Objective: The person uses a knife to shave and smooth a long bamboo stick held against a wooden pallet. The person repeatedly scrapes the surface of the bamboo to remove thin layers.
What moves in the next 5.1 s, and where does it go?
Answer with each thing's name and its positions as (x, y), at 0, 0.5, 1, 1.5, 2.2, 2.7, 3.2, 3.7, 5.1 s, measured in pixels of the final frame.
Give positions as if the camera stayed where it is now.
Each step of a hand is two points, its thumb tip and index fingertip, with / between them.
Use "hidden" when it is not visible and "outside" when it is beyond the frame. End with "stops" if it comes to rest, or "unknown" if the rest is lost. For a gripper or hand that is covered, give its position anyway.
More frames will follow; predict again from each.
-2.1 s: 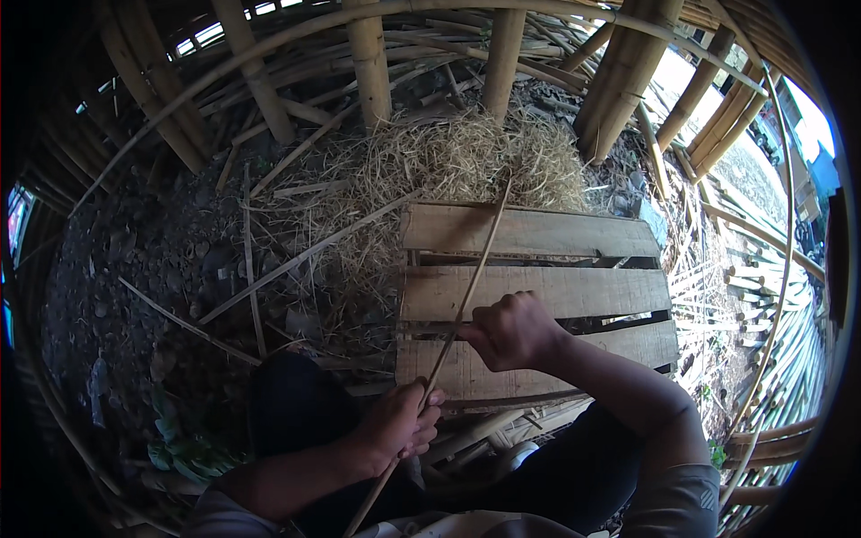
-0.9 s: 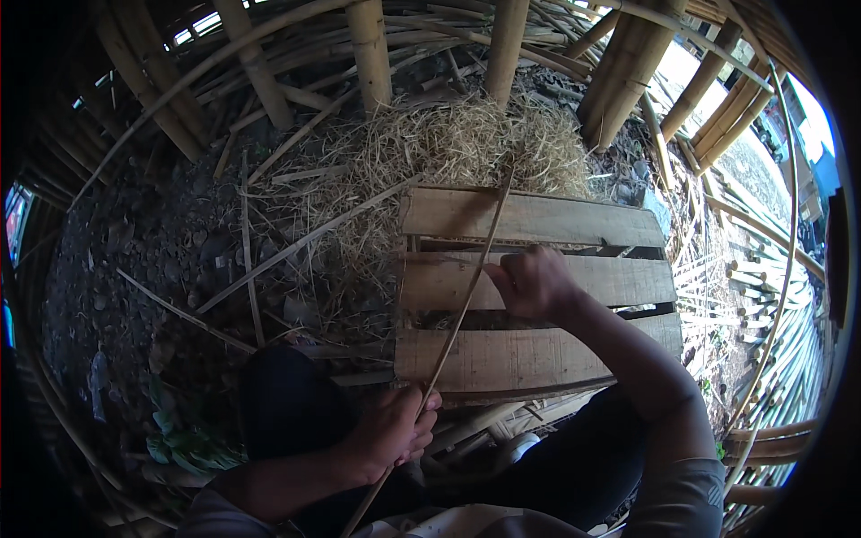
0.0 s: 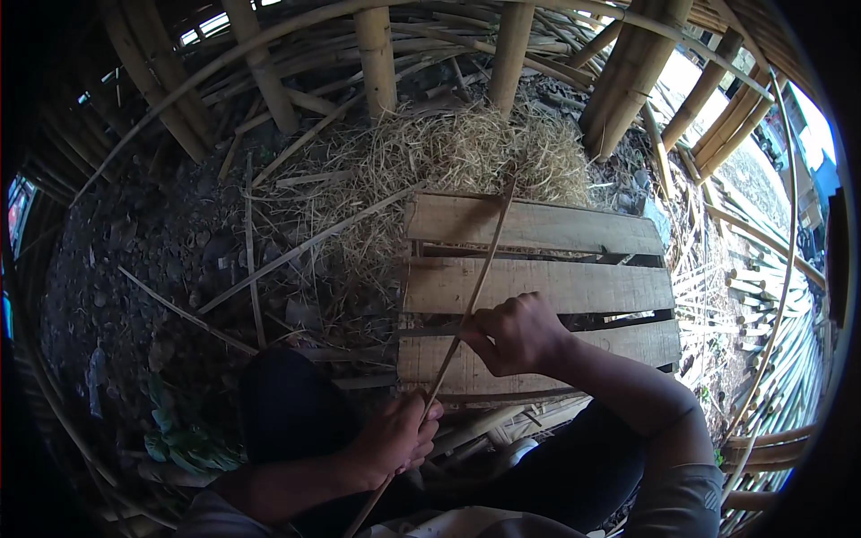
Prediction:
long thin bamboo stick: (452, 347) (450, 343) (449, 345) (450, 342) (457, 337) (453, 340) (461, 336) (472, 337) (486, 317)
narrow dark-bladed knife: (453, 331) (448, 334) (448, 341) (450, 332) (490, 264) (480, 276) (488, 287) (570, 201) (662, 149)
left hand: (426, 399)/(433, 419) (425, 393)/(431, 414) (424, 395)/(430, 416) (424, 393)/(428, 415) (423, 385)/(428, 420) (419, 396)/(425, 427) (419, 412)/(426, 437) (422, 411)/(429, 438) (440, 386)/(444, 412)
right hand: (467, 328)/(493, 330) (463, 332)/(491, 334) (462, 331)/(490, 330) (466, 325)/(492, 323) (497, 271)/(521, 278) (495, 283)/(522, 287) (506, 277)/(522, 276) (564, 207)/(578, 222) (667, 147)/(660, 174)

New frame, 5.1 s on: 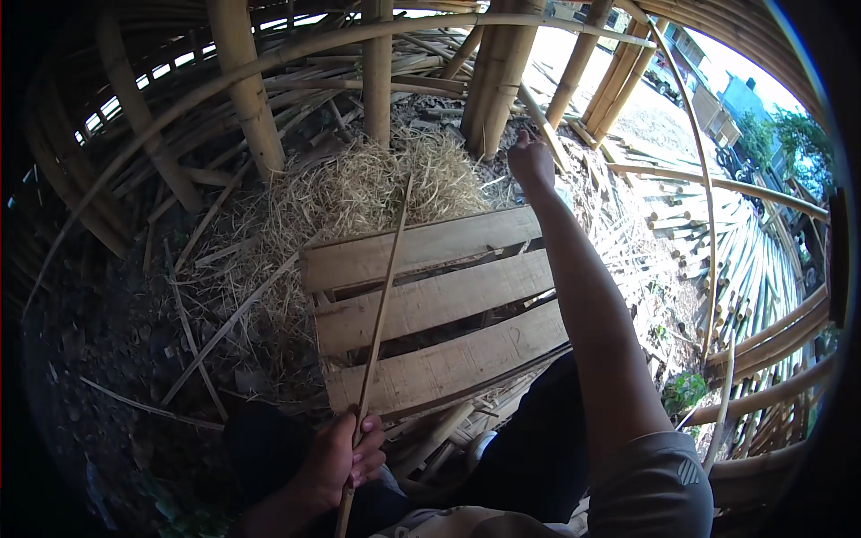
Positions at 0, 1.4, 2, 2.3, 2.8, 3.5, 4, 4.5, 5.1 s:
long thin bamboo stick: (375, 344) (414, 345) (416, 346) (426, 341) (443, 333) (405, 338) (408, 352) (396, 355) (388, 355)
pink-handled knife: hidden (533, 206) (459, 248) (472, 233) (491, 223) (441, 273) (410, 341) (400, 356) (389, 379)
left hand: (357, 410)/(367, 431) (402, 361)/(410, 379) (414, 345)/(425, 364) (413, 349)/(426, 370) (416, 372)/(427, 397) (388, 372)/(410, 397) (395, 379)/(415, 404) (385, 391)/(402, 417) (377, 390)/(395, 416)
right hand: (525, 135)/(527, 160) (520, 214)/(527, 224) (436, 270)/(441, 286) (451, 259)/(454, 269) (471, 249)/(476, 255) (448, 272)/(464, 290) (419, 344)/(432, 351) (413, 345)/(425, 344) (402, 351)/(418, 357)

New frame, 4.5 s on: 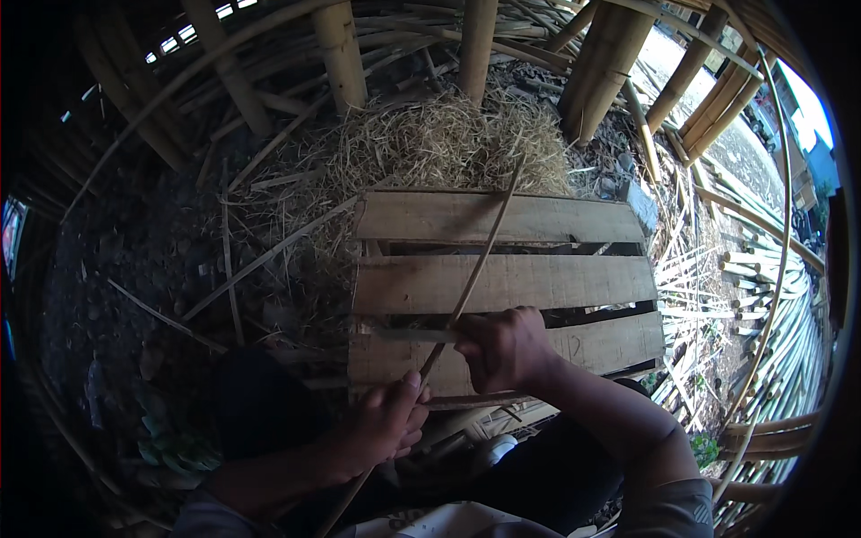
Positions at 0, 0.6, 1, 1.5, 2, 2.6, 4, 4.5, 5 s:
long thin bamboo stick: (443, 339) (434, 336) (435, 335) (424, 333) (430, 335) (428, 329) (425, 342) (429, 344) (438, 338)
pink-handled knife: (447, 338) (426, 362) (444, 339) (443, 324) (446, 321) (442, 319) (454, 301) (426, 355) (433, 355)
left hand: (417, 377)/(427, 411) (407, 374)/(419, 408) (409, 371)/(417, 403) (397, 366)/(411, 399) (398, 370)/(415, 402) (401, 372)/(407, 398) (396, 367)/(411, 409) (402, 378)/(412, 416) (406, 381)/(412, 415)
right hand: (465, 330)/(479, 331) (451, 334)/(466, 346) (463, 322)/(472, 344) (455, 316)/(474, 343) (465, 307)/(481, 323) (458, 322)/(469, 334) (481, 304)/(485, 307) (465, 327)/(468, 336) (467, 335)/(469, 338)

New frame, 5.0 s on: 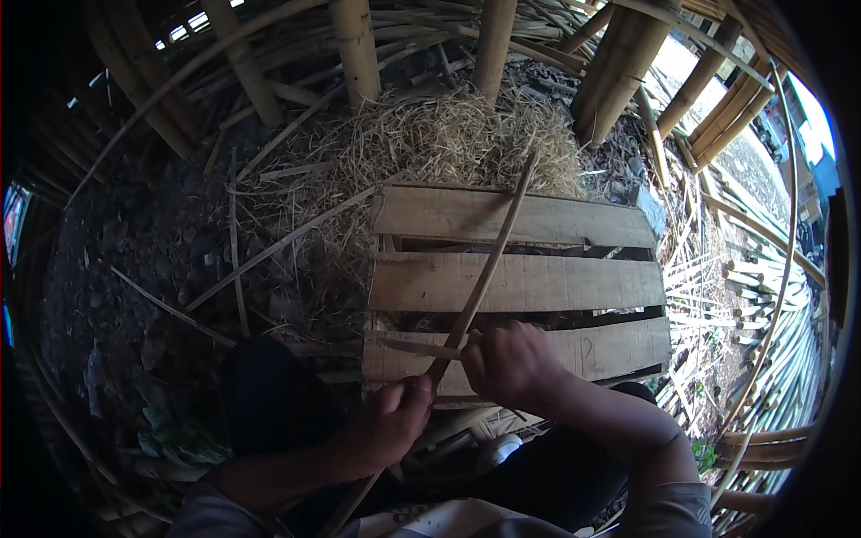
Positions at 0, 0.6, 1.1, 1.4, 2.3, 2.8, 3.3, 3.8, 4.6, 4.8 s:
long thin bamboo stick: (456, 336) (465, 332) (464, 326) (459, 325) (476, 329) (480, 317) (489, 319) (481, 318) (474, 323) (476, 322)
pink-handled knife: (451, 354) (477, 321) (449, 374) (455, 352) (460, 351) (531, 246) (519, 243) (518, 261) (530, 237) (518, 243)
left hand: (424, 380)/(427, 414) (433, 386)/(430, 411) (422, 371)/(432, 409) (423, 370)/(433, 404) (436, 375)/(451, 406) (439, 379)/(443, 412) (444, 379)/(448, 413) (446, 370)/(461, 392) (434, 386)/(418, 398) (436, 385)/(418, 397)
right hand: (485, 334)/(487, 338) (501, 317)/(507, 322) (485, 339)/(492, 345) (471, 340)/(478, 343) (478, 343)/(470, 325) (533, 263)/(536, 259) (514, 252)/(518, 270) (504, 271)/(518, 294) (521, 245)/(532, 272) (518, 246)/(532, 271)

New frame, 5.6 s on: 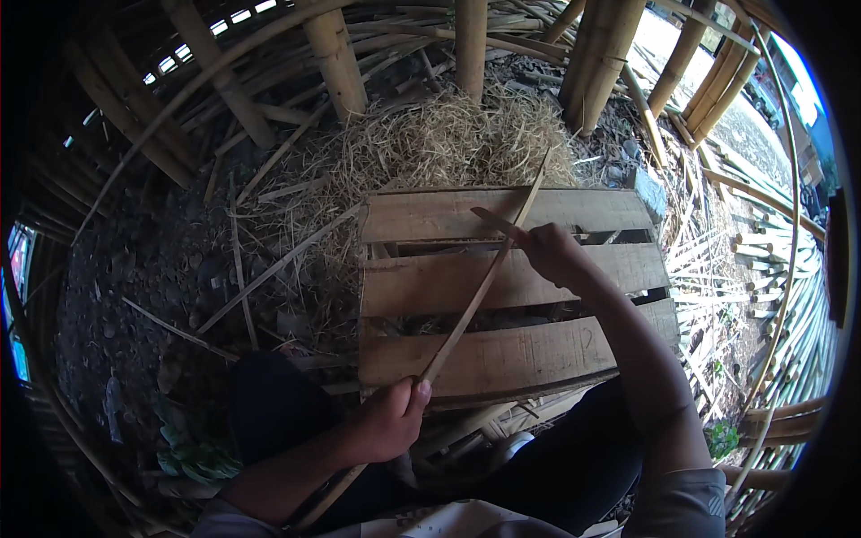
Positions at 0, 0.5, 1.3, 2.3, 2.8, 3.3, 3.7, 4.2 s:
pink-handled knife: (513, 231) (523, 228) (511, 229) (509, 229) (491, 238) (471, 267) (487, 239) (474, 266)
left hand: (426, 384)/(420, 406) (422, 370)/(419, 392) (426, 372)/(417, 386) (420, 372)/(416, 395) (418, 372)/(414, 395) (418, 370)/(416, 397) (420, 368)/(419, 394) (418, 379)/(413, 398)
right hand: (506, 238)/(523, 264) (530, 236)/(536, 256) (511, 226)/(524, 260) (505, 234)/(520, 266) (495, 236)/(511, 267) (482, 257)/(512, 286) (482, 253)/(507, 274) (486, 263)/(510, 285)

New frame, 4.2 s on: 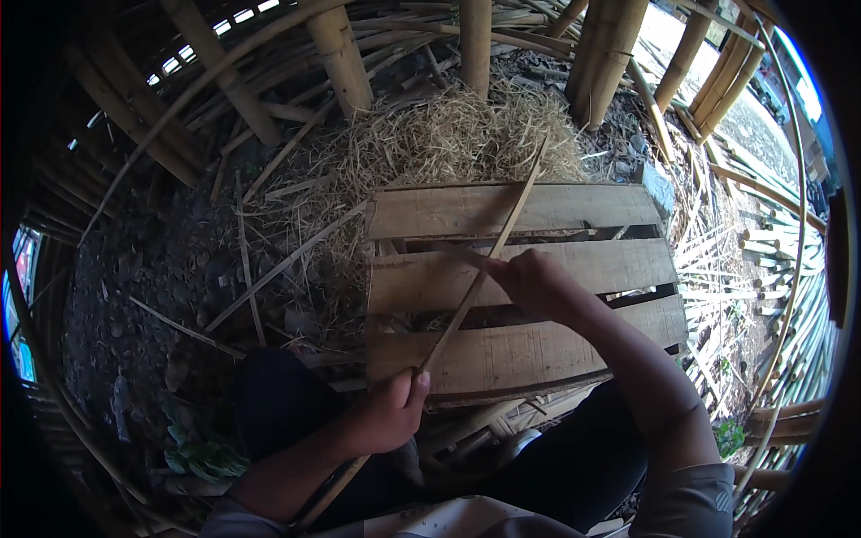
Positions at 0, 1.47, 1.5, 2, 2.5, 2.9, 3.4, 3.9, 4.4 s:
pink-handled knife: (482, 262) (447, 316) (457, 299) (484, 267) (494, 241) (492, 240) (493, 234) (487, 248) (480, 258)
right hand: (493, 259)/(518, 282) (475, 295)/(479, 284) (477, 291)/(482, 280) (497, 269)/(511, 279) (502, 250)/(518, 276) (496, 246)/(516, 275) (491, 251)/(511, 276) (480, 270)/(504, 295) (478, 271)/(501, 300)

